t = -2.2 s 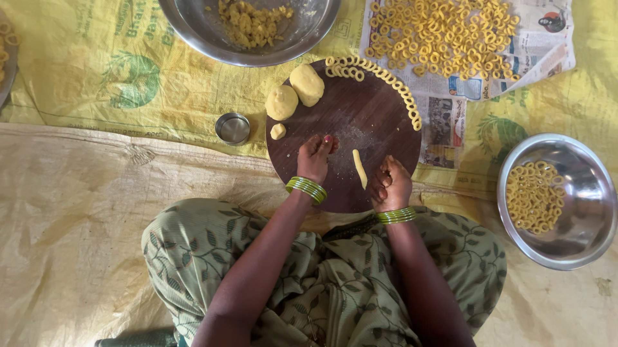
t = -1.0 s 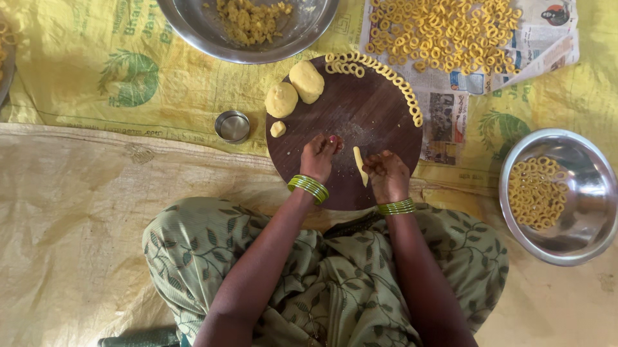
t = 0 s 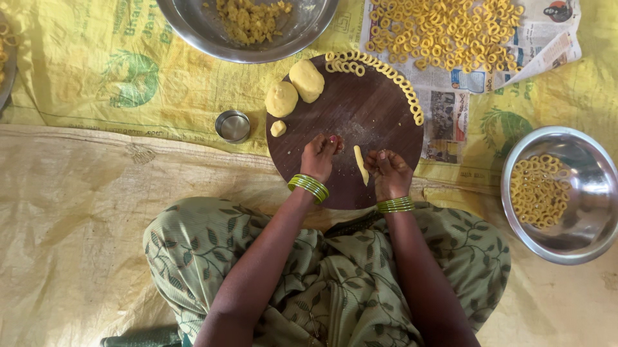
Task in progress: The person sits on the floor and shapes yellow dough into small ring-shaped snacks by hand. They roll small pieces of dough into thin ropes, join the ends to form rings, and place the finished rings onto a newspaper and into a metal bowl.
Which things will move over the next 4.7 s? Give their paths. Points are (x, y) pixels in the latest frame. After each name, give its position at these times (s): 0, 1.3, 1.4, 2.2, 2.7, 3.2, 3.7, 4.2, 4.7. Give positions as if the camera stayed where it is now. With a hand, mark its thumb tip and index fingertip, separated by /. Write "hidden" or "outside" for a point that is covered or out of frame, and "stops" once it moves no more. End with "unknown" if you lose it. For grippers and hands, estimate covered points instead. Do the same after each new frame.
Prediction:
left hand: (334, 136)/(339, 144) (334, 138)/(338, 145) (333, 138)/(338, 146) (349, 154)/(348, 147) (346, 148)/(345, 145) (342, 146)/(342, 140) (327, 138)/(328, 130) stops
right hand: (382, 152)/(378, 153) (386, 151)/(380, 151) (390, 150)/(381, 150) (404, 150)/(357, 149) (403, 152)/(362, 149) (399, 158)/(364, 143) (326, 183)/(332, 157) (388, 149)/(389, 139) (381, 143)/(354, 148)

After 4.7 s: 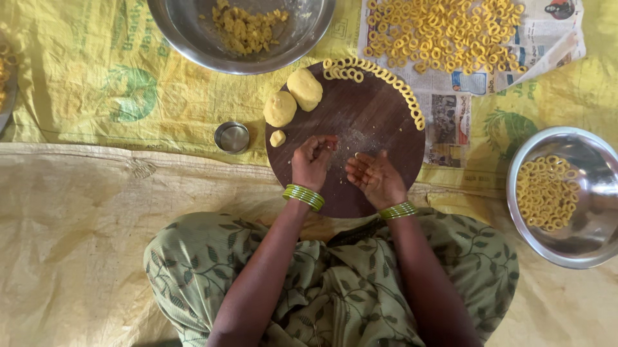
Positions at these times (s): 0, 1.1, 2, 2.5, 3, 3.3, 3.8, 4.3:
thin yellow dough rope: hidden (370, 168) (468, 179) (463, 181) (452, 174) (431, 166) (361, 152) (361, 152)
left hand: (331, 145)/(335, 138) (334, 177)/(314, 161) (350, 148)/(321, 125) (427, 213)/(438, 180) (359, 195)/(341, 164) (406, 219)/(425, 210) (359, 249)/(351, 228) (300, 183)/(332, 172)
right hand: (385, 150)/(358, 155) (372, 169)/(377, 156) (488, 184)/(478, 158) (483, 171)/(471, 154) (474, 162)/(465, 155) (456, 166)/(439, 160) (436, 172)/(408, 162) (433, 195)/(385, 175)

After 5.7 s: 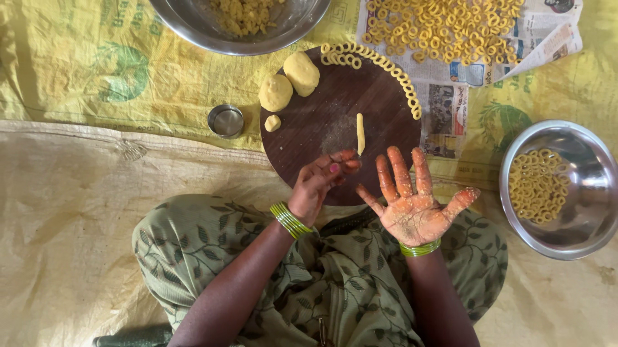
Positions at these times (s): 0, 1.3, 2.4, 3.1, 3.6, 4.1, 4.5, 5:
left hand: (336, 166)/(350, 153) (356, 178)/(356, 189) (333, 156)/(342, 151) (363, 190)/(365, 177) (363, 195)/(357, 187) (356, 190)/(353, 180) (351, 188)/(350, 182) (336, 198)/(332, 193)
right hand: (477, 191)/(415, 151) (436, 198)/(374, 151) (456, 186)/(400, 144) (437, 185)/(371, 148) (410, 194)/(359, 156) (403, 192)/(356, 148) (410, 192)/(358, 150) (486, 181)/(439, 135)

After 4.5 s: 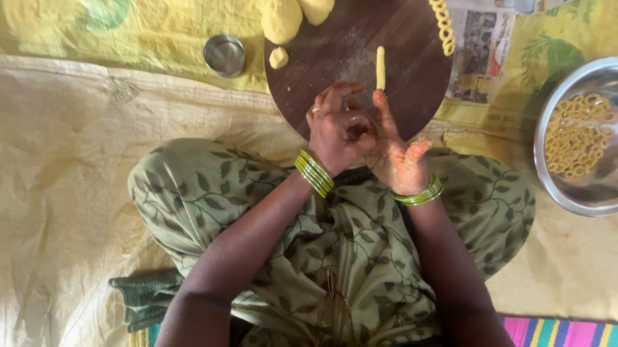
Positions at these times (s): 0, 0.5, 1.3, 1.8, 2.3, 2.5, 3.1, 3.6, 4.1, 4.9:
left hand: (365, 138)/(365, 132) (347, 149)/(343, 144) (351, 147)/(356, 116) (388, 162)/(397, 149) (383, 163)/(386, 154) (383, 159)/(390, 151) (385, 158)/(384, 143) (385, 154)/(383, 144) (378, 151)/(375, 145) (384, 156)/(380, 147)
right hand: (436, 143)/(377, 93) (524, 135)/(475, 78) (523, 136)/(474, 78) (480, 134)/(418, 87) (484, 131)/(422, 89) (480, 131)/(418, 86) (474, 128)/(413, 87) (441, 151)/(421, 88) (406, 151)/(408, 83) (441, 138)/(423, 88)

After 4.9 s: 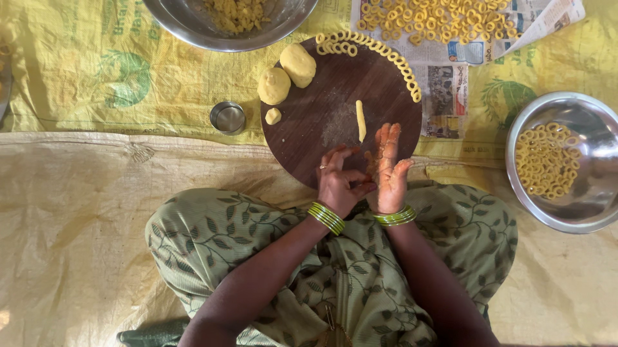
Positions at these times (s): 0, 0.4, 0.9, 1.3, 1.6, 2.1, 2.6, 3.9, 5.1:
left hand: (371, 188)/(366, 180) (362, 185)/(360, 182) (337, 177)/(327, 182) (334, 172)/(333, 174) (344, 170)/(344, 159) (363, 169)/(358, 164) (368, 176)/(371, 173) (373, 180)/(375, 175) (376, 197)/(387, 188)
right hand: (414, 166)/(394, 125) (407, 167)/(384, 125) (451, 153)/(407, 121) (452, 154)/(407, 120) (451, 153)/(404, 118) (432, 158)/(382, 125) (412, 164)/(347, 149) (422, 156)/(361, 138) (439, 152)/(383, 125)

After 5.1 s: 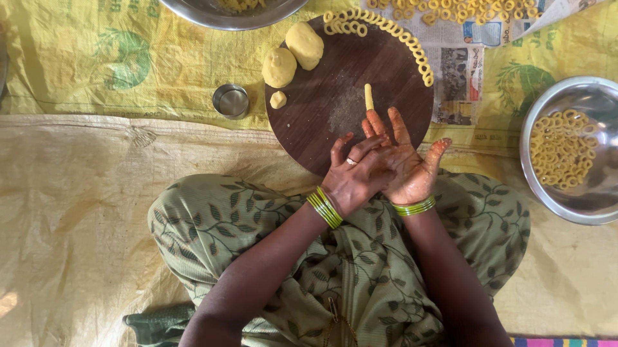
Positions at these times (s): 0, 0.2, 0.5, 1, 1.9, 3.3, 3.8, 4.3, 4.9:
thin yellow dough rope: (369, 102) (369, 102) (369, 102) (369, 102) (369, 102) (354, 85) hidden hidden (331, 136)
left hand: (380, 187)/(392, 178) (377, 187)/(388, 179) (383, 182)/(390, 172) (380, 183)/(390, 175) (336, 144)/(340, 128) (353, 179)/(352, 167) (349, 197)/(349, 190) (348, 203)/(346, 196) (347, 212)/(346, 196)
right hand: (449, 141)/(390, 111) (443, 141)/(384, 113) (447, 143)/(388, 111) (448, 144)/(391, 112) (428, 128)/(400, 114) (340, 86)/(366, 50) (296, 134)/(309, 92) (314, 142)/(328, 110) (337, 151)/(349, 143)

